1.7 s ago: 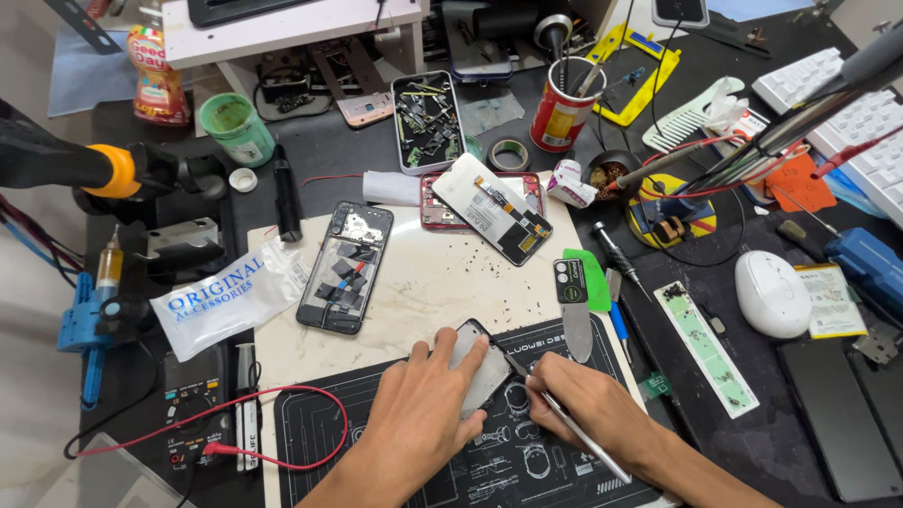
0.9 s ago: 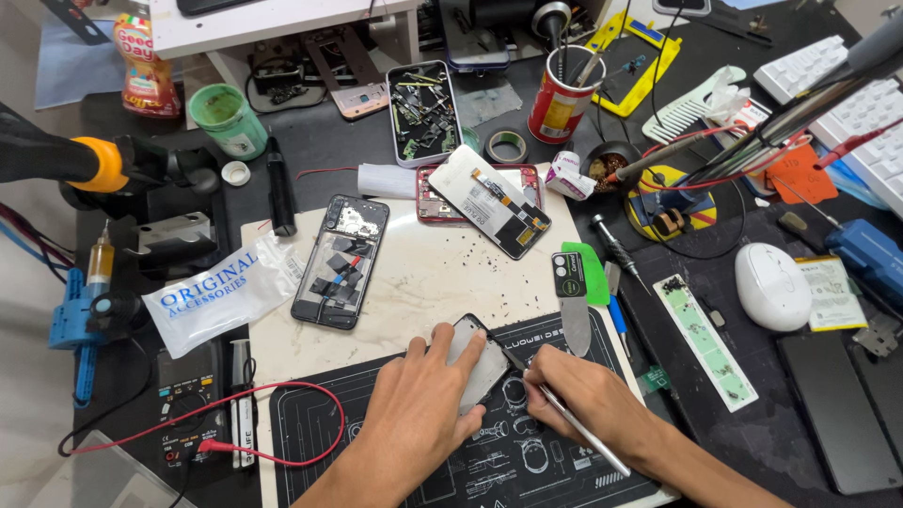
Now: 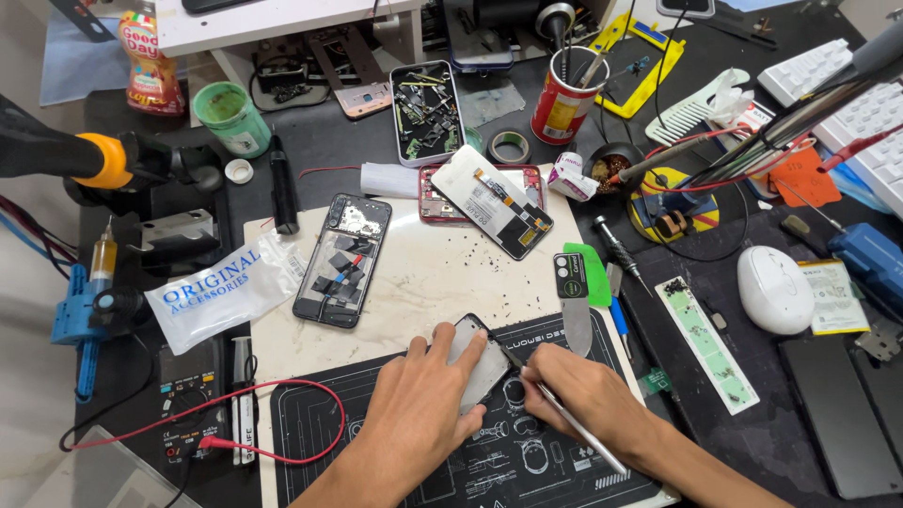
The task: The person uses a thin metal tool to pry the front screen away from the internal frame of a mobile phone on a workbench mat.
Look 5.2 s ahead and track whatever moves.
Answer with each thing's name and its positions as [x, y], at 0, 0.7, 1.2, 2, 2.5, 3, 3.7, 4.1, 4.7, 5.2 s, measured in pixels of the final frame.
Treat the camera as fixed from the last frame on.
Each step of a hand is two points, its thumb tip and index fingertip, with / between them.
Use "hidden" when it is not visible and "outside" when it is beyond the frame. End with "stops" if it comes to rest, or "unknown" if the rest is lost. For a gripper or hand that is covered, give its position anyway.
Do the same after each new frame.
phone frame with grey panel: [471, 370] [472, 370] [471, 369] [470, 370] [469, 375] [473, 374] [509, 368] [557, 363] [583, 370] [579, 365]
thin silver craft knife: [567, 415] [571, 415] [576, 422] [570, 415] [573, 424] [572, 422] [604, 372] [619, 393] [742, 352] [780, 323]
white computer mouse: [773, 289] [773, 289] [773, 289] [773, 289] [773, 289] [773, 289] [773, 289] [773, 289] [773, 289] [756, 282]
left hand: [478, 418]/[479, 332] [479, 419]/[477, 334] [479, 420]/[475, 335] [482, 416]/[474, 336] [482, 421]/[472, 337] [483, 419]/[476, 335] [509, 426]/[519, 337] [551, 412]/[559, 338] [591, 425]/[586, 335] [586, 419]/[579, 333]
right hand: [527, 392]/[539, 377] [528, 395]/[539, 380] [530, 394]/[544, 383] [526, 392]/[534, 373] [530, 401]/[536, 380] [529, 398]/[535, 377] [541, 360]/[543, 352] [592, 358]/[598, 348] [716, 302]/[711, 288] [750, 292]/[782, 256]

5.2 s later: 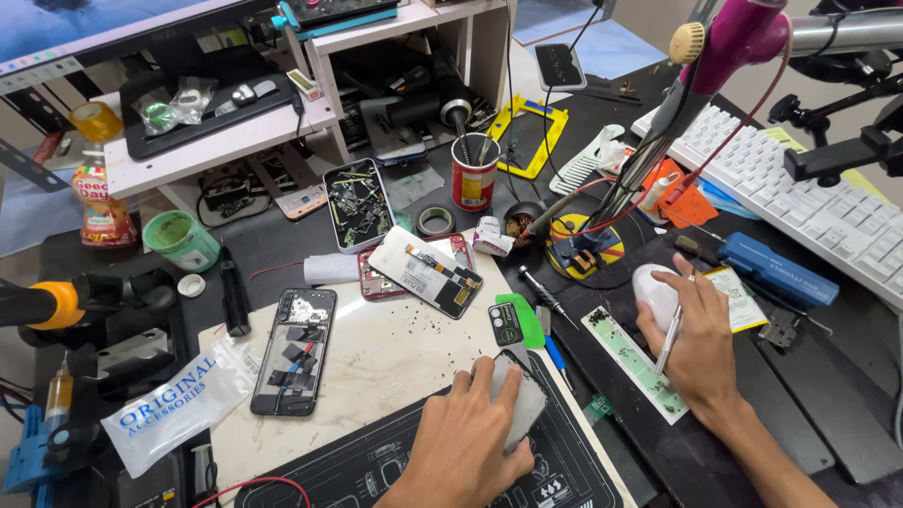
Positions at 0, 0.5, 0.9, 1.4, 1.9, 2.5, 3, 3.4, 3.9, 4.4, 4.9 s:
phone frame with grey panel: [509, 404] [511, 405] [509, 404] [505, 401] [504, 399] [497, 388] [489, 388] [482, 390] [480, 389] [480, 390] [480, 397]
thin silver craft knife: [672, 332] [663, 334] [666, 334] [663, 335] [665, 336] [598, 377] [564, 383] [551, 393] [551, 383] [555, 379] [542, 396]
left hand: [522, 455]/[505, 374] [525, 455]/[508, 372] [520, 457]/[505, 377] [520, 455]/[501, 370] [521, 453]/[498, 369] [517, 443]/[496, 354] [500, 443]/[481, 359] [496, 442]/[474, 362] [493, 442]/[470, 366] [491, 443]/[470, 370] [487, 450]/[470, 378]
right hand: [644, 309]/[659, 274] [639, 315]/[651, 281] [642, 317]/[654, 282] [636, 316]/[651, 283] [635, 313]/[651, 281] [538, 383]/[533, 364] [520, 372]/[527, 364] [514, 371]/[519, 362] [515, 357]/[523, 357] [499, 376]/[502, 370] [506, 378]/[511, 367]

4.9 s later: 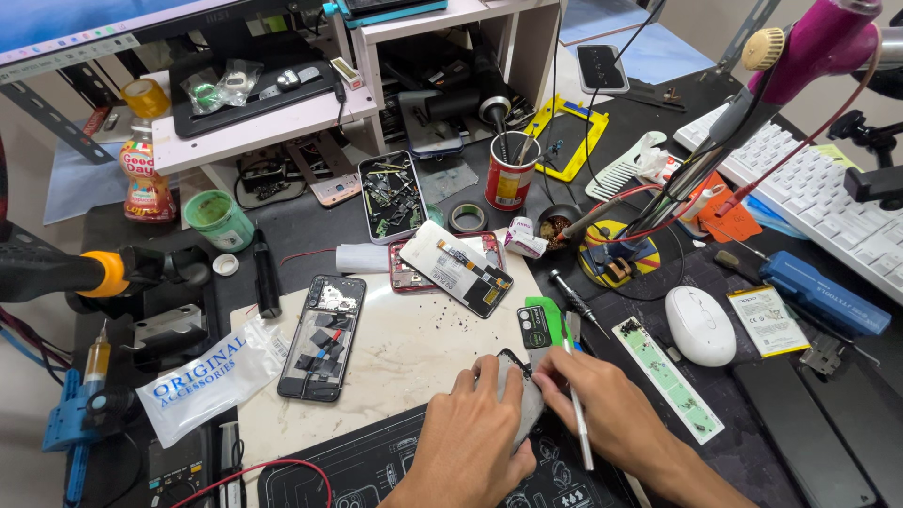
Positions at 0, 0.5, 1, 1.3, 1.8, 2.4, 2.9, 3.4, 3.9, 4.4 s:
thin silver craft knife: [577, 405] [565, 413] [563, 420] [563, 418] [564, 418] [562, 420] [564, 414] [565, 418] [621, 390] [633, 372]
left hand: [518, 454]/[504, 381] [513, 460]/[503, 389] [503, 462]/[496, 393] [509, 464]/[501, 390] [508, 465]/[502, 391] [515, 470]/[509, 384] [516, 471]/[510, 387] [517, 446]/[511, 383] [539, 451]/[522, 358] [539, 446]/[520, 346]
right hand: [541, 383]/[545, 373] [537, 406]/[544, 381] [539, 406]/[548, 389] [537, 410]/[548, 390] [540, 407]/[549, 389] [541, 402]/[551, 387] [542, 409]/[552, 387] [541, 412]/[553, 388] [569, 382]/[579, 376] [567, 360]/[571, 373]

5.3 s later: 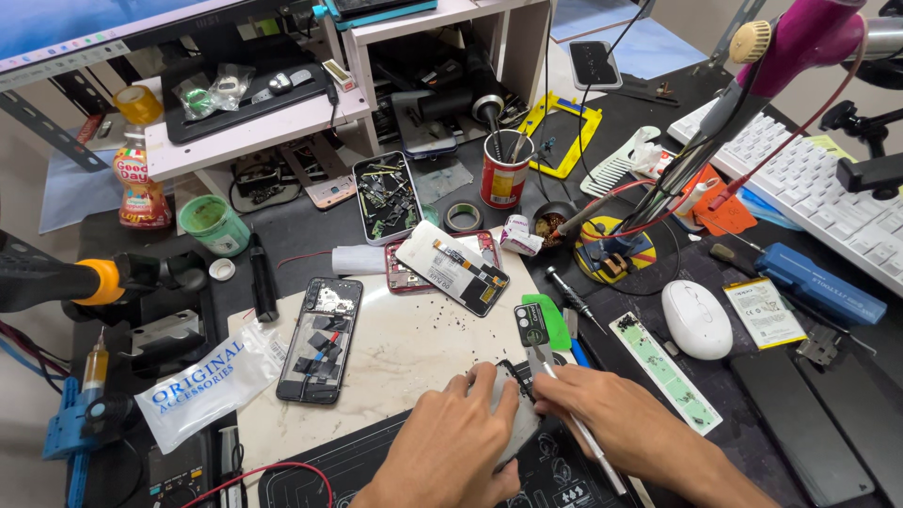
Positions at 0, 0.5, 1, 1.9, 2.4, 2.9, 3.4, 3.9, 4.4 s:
phone frame with grey panel: [508, 411] [506, 394] [502, 400] [502, 398] [497, 411] [454, 423] stops
thin silver craft knife: [583, 429] [590, 408] [574, 427] [577, 419] [585, 414] [569, 449] [550, 453] stops
left hand: [507, 480]/[493, 395] [524, 447]/[499, 360] [509, 457]/[494, 380] [513, 454]/[495, 369] [507, 469]/[487, 395] [472, 475]/[447, 392] [476, 471]/[453, 392] [477, 468]/[452, 391] [474, 464]/[452, 387]
right hand: [549, 415]/[545, 399] [551, 378]/[555, 370] [542, 403]/[551, 388] [545, 395]/[551, 379] [545, 384]/[552, 376] [524, 429]/[520, 422] [508, 437]/[511, 421] stops

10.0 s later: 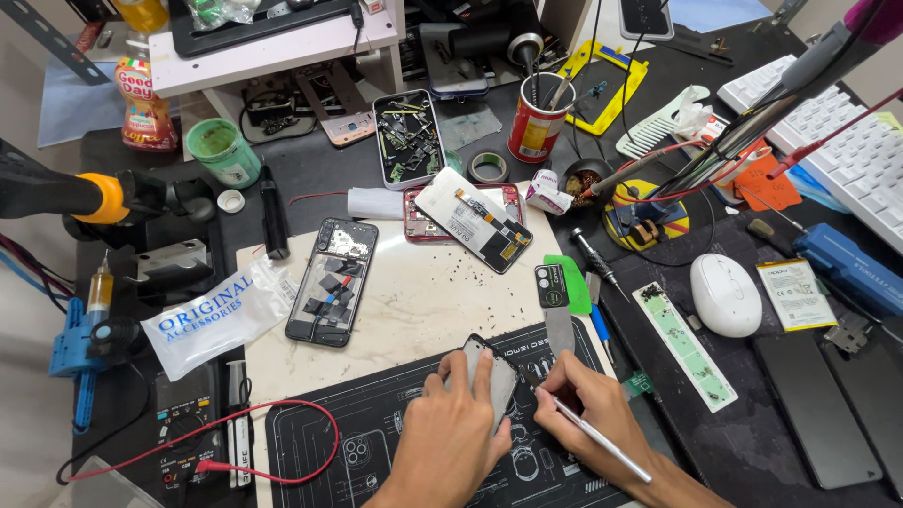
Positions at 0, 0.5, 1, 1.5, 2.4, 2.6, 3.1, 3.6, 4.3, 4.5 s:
thin silver craft knife: [588, 429] [588, 433] [588, 435] [582, 442] [592, 429] [591, 429] [582, 433] [580, 425] [575, 422] [570, 417]
left hand: [507, 427]/[479, 348] [513, 426]/[483, 352] [512, 429]/[482, 354] [512, 429]/[481, 355] [495, 426]/[480, 349] [497, 423]/[483, 343] [496, 423]/[479, 347] [484, 423]/[482, 342] stops
right hand: [536, 400]/[551, 396] [536, 402]/[552, 396] [538, 404]/[553, 398] [535, 408]/[551, 400] [542, 398]/[551, 390] [540, 401]/[548, 393] [534, 401]/[549, 393] [530, 396]/[540, 383] stops

